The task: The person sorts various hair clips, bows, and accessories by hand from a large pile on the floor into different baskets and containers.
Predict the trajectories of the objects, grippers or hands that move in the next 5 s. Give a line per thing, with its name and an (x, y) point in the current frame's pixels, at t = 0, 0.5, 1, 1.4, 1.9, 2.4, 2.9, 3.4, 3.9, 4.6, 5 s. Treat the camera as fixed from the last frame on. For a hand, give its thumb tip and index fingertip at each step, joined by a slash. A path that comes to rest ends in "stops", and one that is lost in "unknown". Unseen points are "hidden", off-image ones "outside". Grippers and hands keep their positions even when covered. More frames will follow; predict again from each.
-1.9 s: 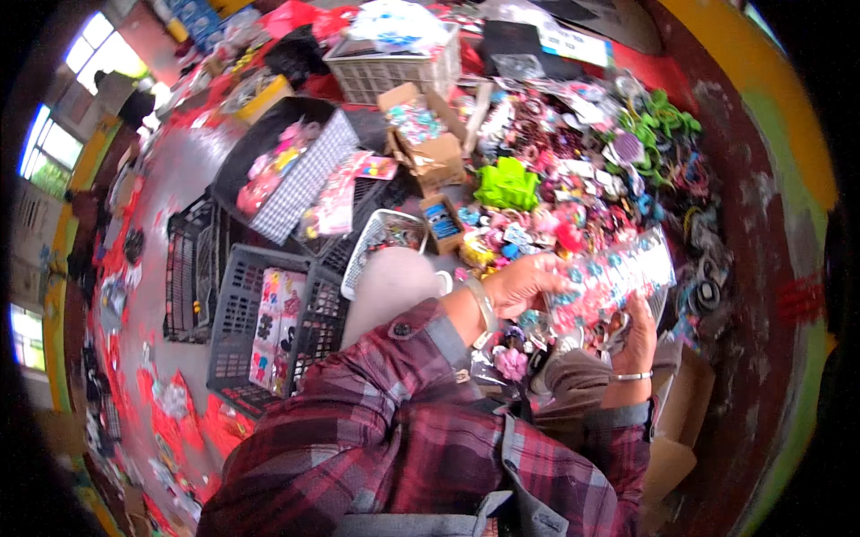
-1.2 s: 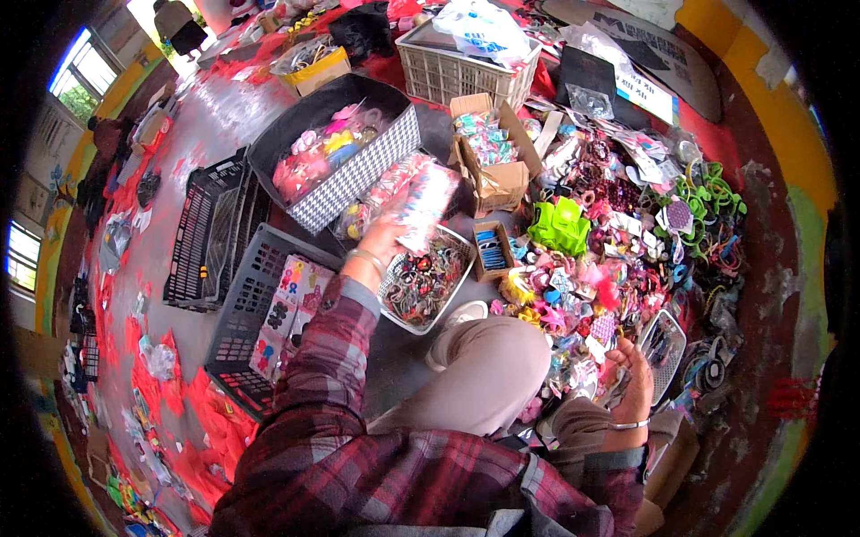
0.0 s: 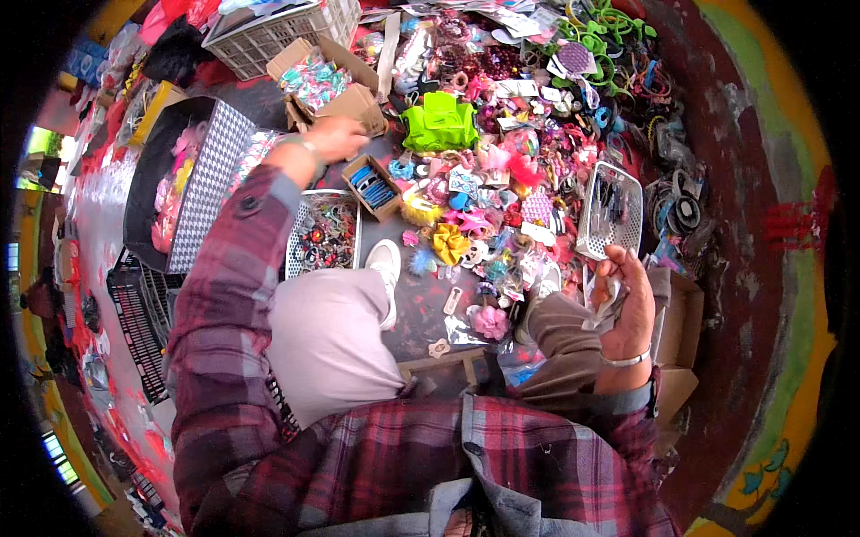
white wiping cloth: (605, 309) (624, 343) (619, 337) (616, 342) (610, 339) (598, 335) (596, 332) (598, 339) (602, 341) (594, 340) (595, 344)
blue and white cards of black hairpins: hidden hidden hidden hidden hidden hidden (413, 196) (411, 190) (414, 186) (493, 185) (514, 236)
left hand: (365, 141)/(361, 137) (451, 194)/(435, 173) (506, 254)/(507, 238) (413, 206)/(413, 204) (427, 240)/(420, 231) (412, 206)/(421, 208) (420, 201)/(425, 208) (411, 195)/(414, 195) (425, 189)/(422, 187) (488, 197)/(489, 187) (505, 246)/(510, 237)
right hand: (635, 251)/(611, 249) (647, 294)/(619, 304) (639, 292)/(613, 302) (636, 294)/(614, 305) (628, 290)/(608, 302) (614, 286)/(595, 299) (607, 289)/(590, 302) (608, 295)/(593, 308) (611, 300)/(596, 314) (604, 297)/(585, 311) (605, 295)/(585, 307)

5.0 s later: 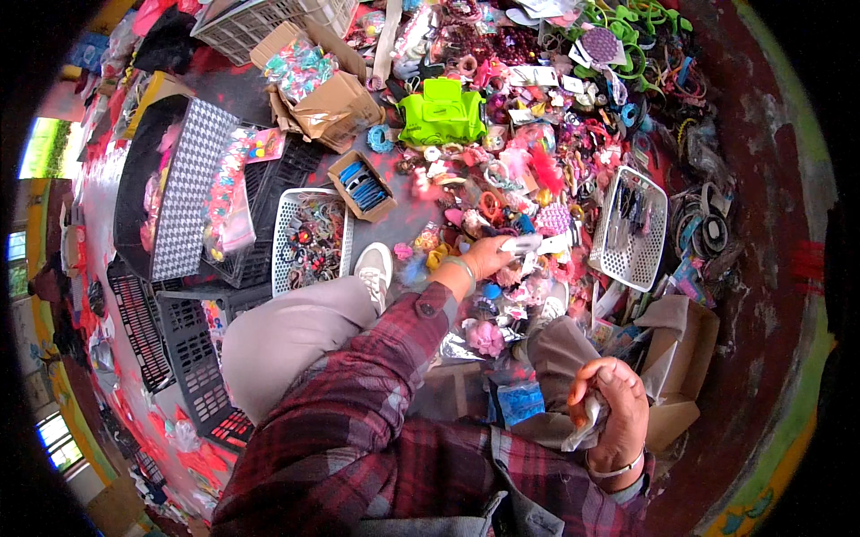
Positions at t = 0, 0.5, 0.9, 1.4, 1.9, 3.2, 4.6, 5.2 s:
white wiping cloth: (585, 423) (595, 429) (594, 431) (593, 433) (591, 431) (573, 383) hidden hidden
blue and white cards of black hairpins: (521, 244) (481, 235) (451, 179) (478, 153) hidden hidden hidden hidden
left hand: (511, 255)/(517, 244) (463, 237)/(478, 226) (435, 189)/(448, 178) (460, 154)/(470, 143) (429, 143)/(430, 146) (444, 170)/(447, 173) (448, 214)/(452, 218) (468, 224)/(460, 218)
right hand: (610, 366)/(584, 375) (621, 374)/(592, 378) (623, 378)/(593, 382) (620, 378)/(591, 383) (617, 375)/(589, 380) (597, 339)/(571, 336) (520, 423)/(506, 415) (530, 393)/(517, 385)

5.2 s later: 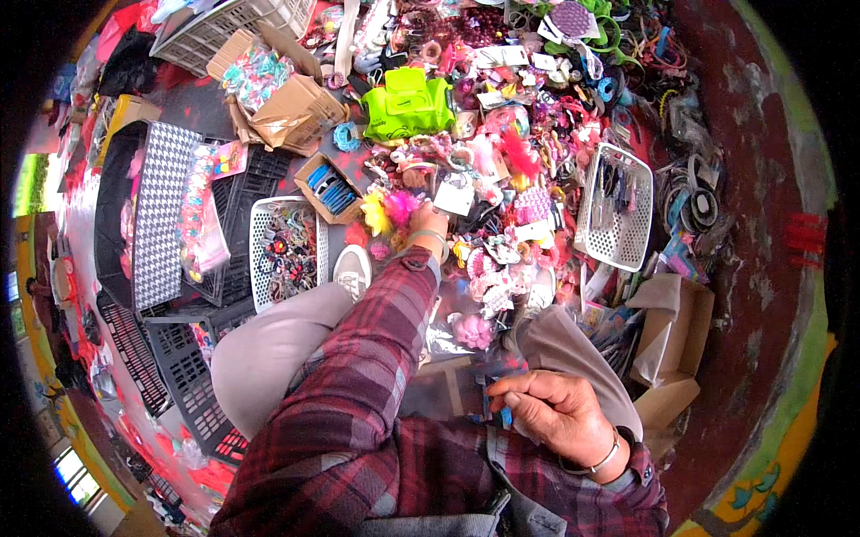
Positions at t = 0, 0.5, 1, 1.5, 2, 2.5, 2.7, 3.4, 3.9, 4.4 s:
white wiping cloth: hidden hidden (579, 352) hidden hidden hidden (600, 253) (565, 238) hidden hidden
blue and white cards of black hairpins: hidden (453, 185) (503, 217) (517, 339) (518, 322) (518, 306) (515, 329) (518, 333) (509, 318) (499, 303)
left hand: (442, 216)/(434, 210) (431, 186)/(432, 181) (464, 219)/(464, 205) (499, 333)/(545, 280) (478, 287)/(546, 263) (516, 326)/(543, 285) (504, 317)/(540, 288) (481, 309)/(527, 284) (357, 242)/(442, 222) (478, 301)/(520, 260)
right hand: (508, 404)/(495, 396) (512, 398)/(496, 391) (593, 295)/(564, 283) (561, 322)/(556, 285) (488, 328)/(503, 267) (558, 262)/(559, 223) (636, 226)/(600, 213) (592, 210)/(556, 215) (413, 338)/(415, 270) (530, 228)/(525, 189)

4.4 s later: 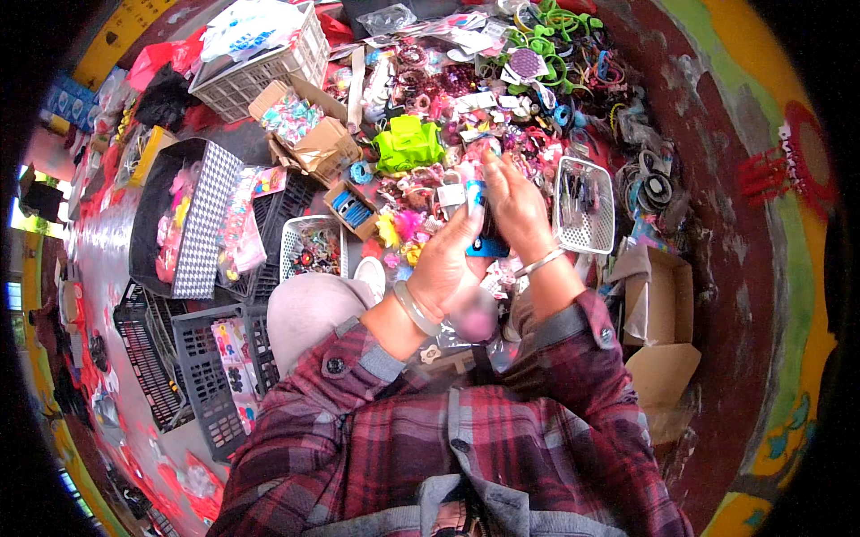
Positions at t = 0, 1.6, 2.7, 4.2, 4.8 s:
white wiping cloth: hidden hidden (449, 201) (486, 222) (489, 230)
blue and white cards of black hairpins: (480, 219) hidden (429, 200) (344, 205) (347, 204)
left hand: (464, 205)/(486, 187) (409, 173)/(452, 164) (411, 175)/(431, 162) (337, 205)/(336, 198) (343, 206)/(341, 198)
right hand: (488, 170)/(486, 158) (456, 213)/(445, 178) (466, 203)/(463, 177) (513, 216)/(504, 212) (516, 220)/(509, 220)

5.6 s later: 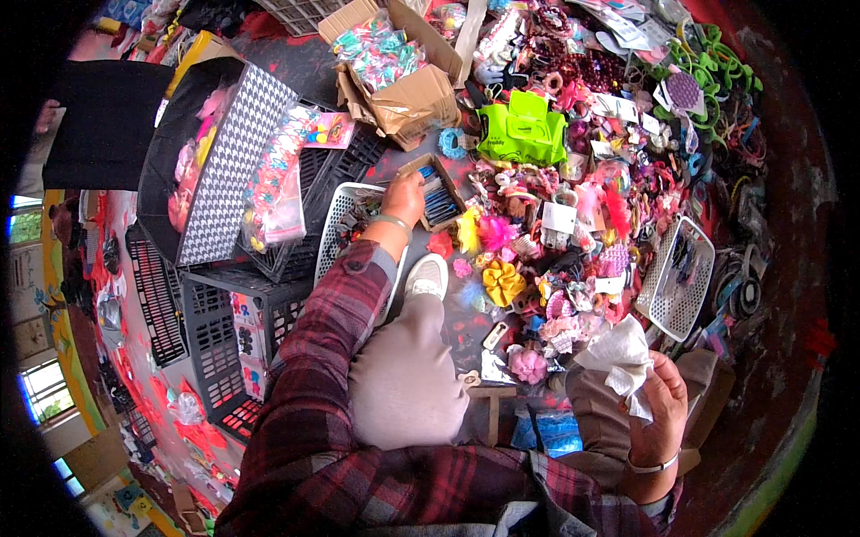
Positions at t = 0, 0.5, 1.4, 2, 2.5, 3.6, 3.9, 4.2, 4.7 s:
white wiping cloth: (618, 356) (614, 355) (613, 357) (606, 363) (605, 361) (615, 358) (665, 392) (602, 510) (613, 521)
left hand: (419, 185)/(421, 180) (424, 185)/(424, 181) (417, 185)/(421, 184) (419, 185)/(419, 186) (418, 185)/(419, 186) (424, 193)/(423, 192) (428, 196)/(425, 181) (506, 258)/(511, 237) (544, 301)/(552, 293)
right hand: (653, 365)/(642, 353) (649, 364)/(638, 355) (646, 368)/(637, 357) (638, 375)/(630, 362) (635, 378)/(628, 363) (647, 376)/(640, 359) (685, 419)/(685, 386) (641, 491)/(635, 500) (642, 496)/(638, 507)

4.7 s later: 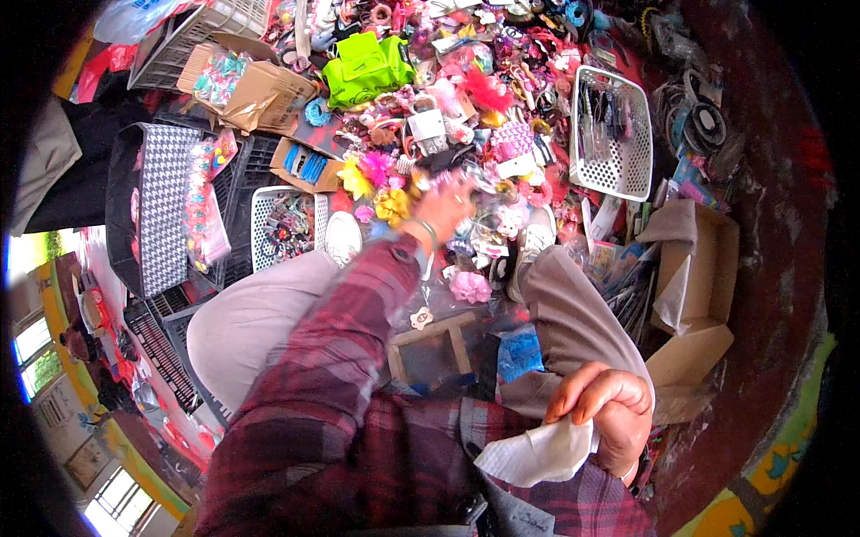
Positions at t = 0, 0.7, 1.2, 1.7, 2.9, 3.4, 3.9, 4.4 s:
white wiping cloth: (537, 451) (506, 441) (499, 427) (503, 437) (516, 441) (526, 432) (516, 437) (522, 425)
yellow satin scrunchie: (391, 205) (391, 205) (391, 205) (391, 205) (350, 171) (359, 166) stops
pink fabric flower: (469, 286) (469, 286) (469, 286) (469, 286) (403, 175) (397, 192) stops
left hand: (456, 209)/(463, 198) (416, 254)/(434, 237) (371, 153)/(387, 129) (420, 207)/(413, 171) (396, 166)/(390, 141) (461, 268)/(474, 260) (429, 212)/(433, 206) (460, 236)/(457, 232)
right hand: (587, 405)/(579, 425) (555, 395)/(547, 408) (550, 386)/(541, 397) (554, 399)/(544, 409) (573, 397)/(559, 413) (578, 394)/(563, 404) (573, 397)/(558, 408) (576, 389)/(564, 396)

